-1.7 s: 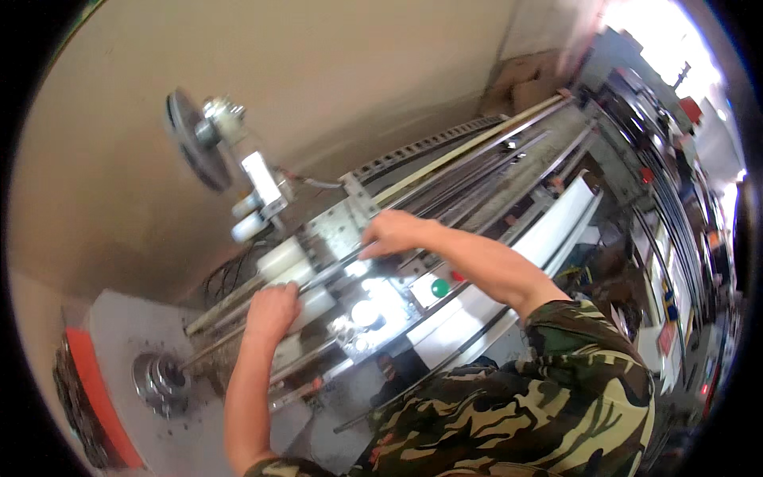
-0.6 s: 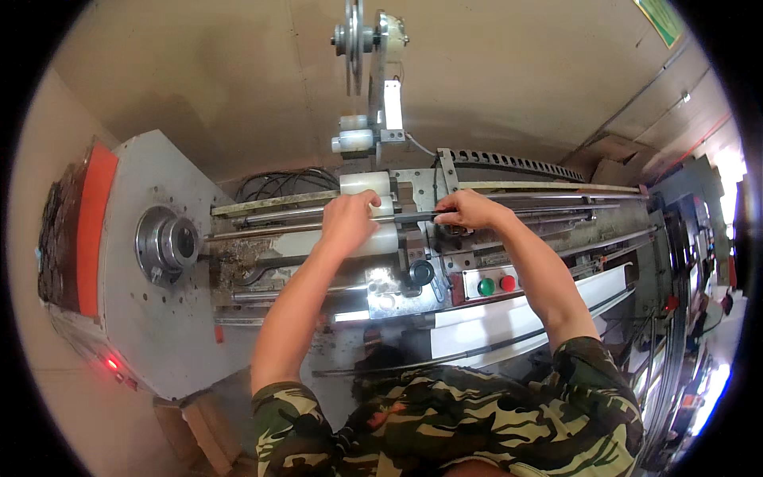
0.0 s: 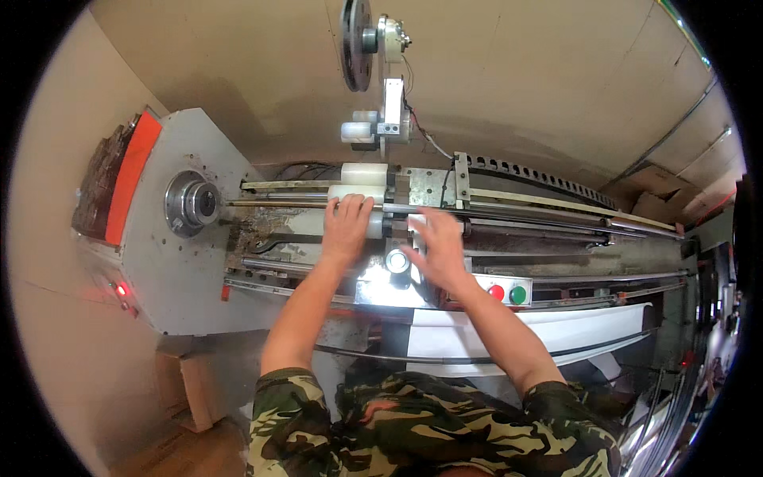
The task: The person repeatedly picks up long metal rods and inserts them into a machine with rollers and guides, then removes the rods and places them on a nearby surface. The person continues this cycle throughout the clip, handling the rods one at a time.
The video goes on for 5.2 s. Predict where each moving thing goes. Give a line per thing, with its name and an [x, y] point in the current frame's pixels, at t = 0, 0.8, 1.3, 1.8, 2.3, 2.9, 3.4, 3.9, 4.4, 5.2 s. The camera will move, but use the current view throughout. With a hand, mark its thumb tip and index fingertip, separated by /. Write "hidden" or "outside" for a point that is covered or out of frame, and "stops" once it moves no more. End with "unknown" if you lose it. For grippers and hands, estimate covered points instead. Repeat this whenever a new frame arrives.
long dark-wrapped metal rod: [429, 211] [413, 241] [408, 225] [416, 216] [436, 221] [437, 199] [438, 199] [435, 186] stops
small metal snips: hidden hidden hidden hidden hidden hidden [408, 292] [406, 280] [405, 270] [184, 368]
left hand: [361, 221]/[369, 199] [342, 222]/[349, 205] [332, 222]/[341, 201] [327, 225]/[337, 202] [333, 235]/[346, 206] [293, 302]/[274, 279] [327, 437]/[328, 424] [295, 354]/[297, 355] [317, 342]/[320, 346] [298, 328]/[302, 331]
right hand: [407, 247]/[412, 223] [350, 277]/[359, 274] [337, 277]/[350, 275] [342, 288]/[346, 265] [430, 345]/[446, 302] [510, 235]/[531, 207] [510, 236]/[528, 215] [456, 253]/[476, 224] [398, 283]/[402, 278] [156, 366]/[178, 301]

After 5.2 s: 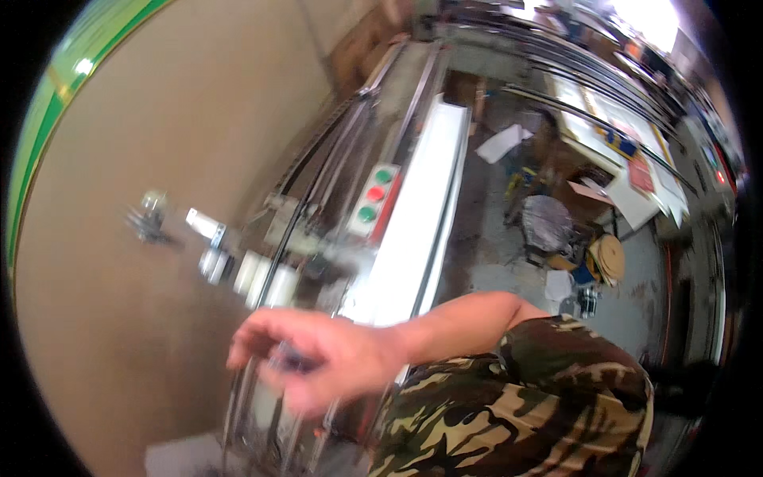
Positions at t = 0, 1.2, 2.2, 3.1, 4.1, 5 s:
small metal snips: [290, 358] [373, 373] [370, 437] [368, 445] [362, 458] [367, 450]
left hand: [366, 409]/[370, 408] outside outside outside unknown
right hand: [276, 404]/[236, 355] [386, 374]/[372, 367] [372, 436]/[372, 430] [370, 444]/[368, 438] [358, 456]/[358, 452] [362, 449]/[364, 444]

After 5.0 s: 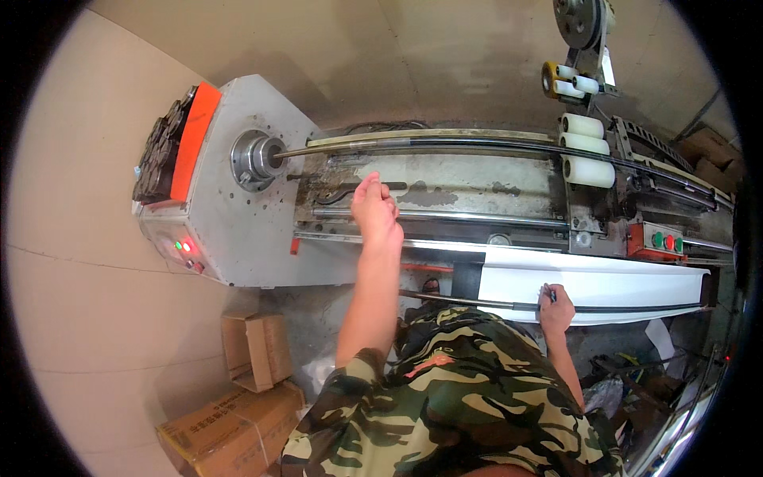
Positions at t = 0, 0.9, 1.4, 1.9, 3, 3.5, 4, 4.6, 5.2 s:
long dark-wrapped metal rod: [507, 143] [507, 143] [507, 143] [507, 143] [507, 143] [610, 167] [619, 189] stops
small metal snips: [550, 293] [594, 295] [605, 284] [617, 288] [576, 226] [565, 207] [709, 200] [616, 186] [572, 182]
left hand: [376, 179]/[376, 173] [423, 231]/[422, 234] [403, 346]/[409, 347] [455, 364]/[455, 364] [524, 186]/[498, 171] [548, 151]/[507, 115] [569, 192]/[530, 161] [582, 201]/[553, 202] [582, 202]/[561, 198]
right hand: [545, 288]/[549, 288] [590, 292]/[594, 288] [605, 289]/[599, 283] [620, 294]/[615, 287] [579, 227]/[579, 224] [572, 232]/[572, 232] [713, 210]/[690, 207] [624, 190]/[618, 192] [574, 181]/[583, 188]

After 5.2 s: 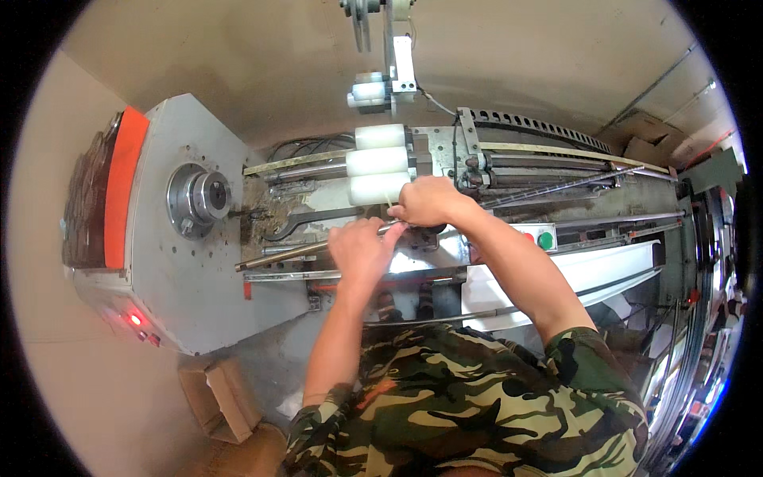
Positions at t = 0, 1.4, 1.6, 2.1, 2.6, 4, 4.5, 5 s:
long dark-wrapped metal rod: [453, 209] [475, 223] [479, 230] [483, 233] [483, 244] [489, 231] [528, 265] [522, 292]
left hand: [402, 229]/[380, 228] [400, 244]/[394, 225] [404, 254]/[399, 237] [403, 268]/[390, 256] [400, 287]/[391, 271] [392, 270]/[379, 261] [383, 307]/[375, 298] [377, 303]/[365, 295]
right hand: [393, 208]/[412, 209] [414, 260]/[419, 249] [413, 260]/[423, 245] [425, 252]/[413, 265] [424, 266]/[415, 280] [398, 281]/[396, 255] [500, 244]/[487, 258] [536, 264]/[524, 273]

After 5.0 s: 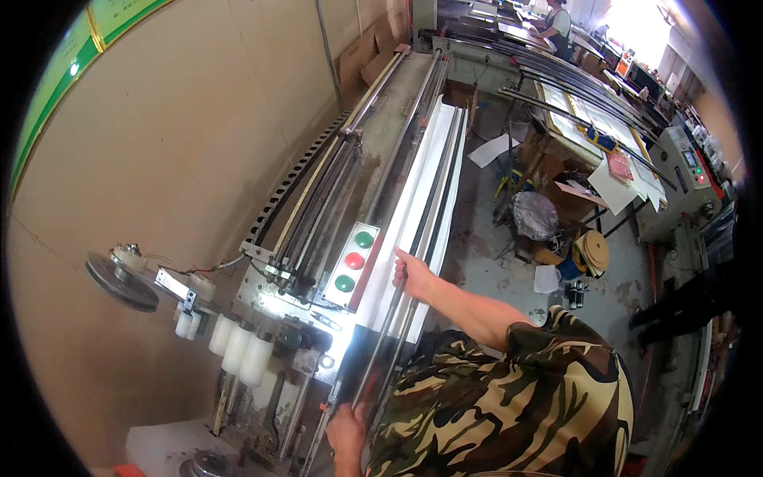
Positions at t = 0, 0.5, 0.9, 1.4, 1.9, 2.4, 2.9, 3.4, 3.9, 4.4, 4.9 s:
long dark-wrapped metal rod: [402, 280] [406, 280] [421, 275] stops
long dark-wrapped metal rod: [421, 280] [421, 280] [425, 296] [392, 307] [294, 305] [267, 312] [267, 311] [270, 286] [275, 300] [270, 302] [267, 297]
left hand: [361, 406]/[350, 412] [369, 398]/[356, 397] [393, 406]/[382, 412] [318, 419]/[306, 418] [240, 344]/[237, 349] [250, 358]/[248, 358] [253, 360]/[244, 360] [249, 360]/[246, 363] [249, 355]/[242, 347] [263, 346]/[240, 338] [261, 355]/[241, 343]
right hand: [395, 248]/[398, 262] [412, 310]/[408, 298] [436, 298]/[424, 287] [389, 304]/[389, 297] [286, 309]/[296, 295] [266, 319]/[272, 307] [267, 319]/[272, 310] [262, 324]/[257, 311] [273, 316]/[269, 305] [274, 305]/[271, 291] [292, 345]/[276, 336]

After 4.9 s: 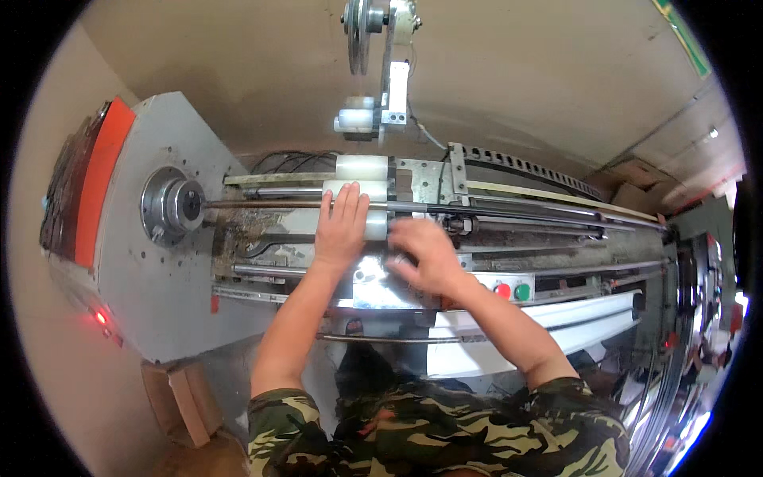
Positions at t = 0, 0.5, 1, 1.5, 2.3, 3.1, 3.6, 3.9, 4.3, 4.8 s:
long dark-wrapped metal rod: [429, 207] [411, 214] [431, 211] [447, 208] [469, 202] [474, 205] [492, 210] [503, 211] stops
small metal snips: hidden hidden hidden hidden hidden hidden hidden hidden [498, 276] [532, 294]
left hand: [357, 222]/[363, 196] [348, 221]/[352, 202] [329, 218]/[335, 194] [328, 216]/[334, 192] [332, 235]/[331, 208] [300, 374]/[280, 368] [301, 377]/[283, 372] [304, 373]/[287, 366] [285, 365]/[269, 362] [267, 266]/[249, 238]
right hand: [395, 261]/[398, 239] [375, 278]/[385, 277] [358, 273]/[368, 272] [384, 292]/[388, 255] [502, 215]/[524, 185] [498, 225]/[516, 198] [506, 226]/[520, 206] [517, 254]/[530, 237] [497, 287]/[498, 281] [530, 304]/[530, 299]

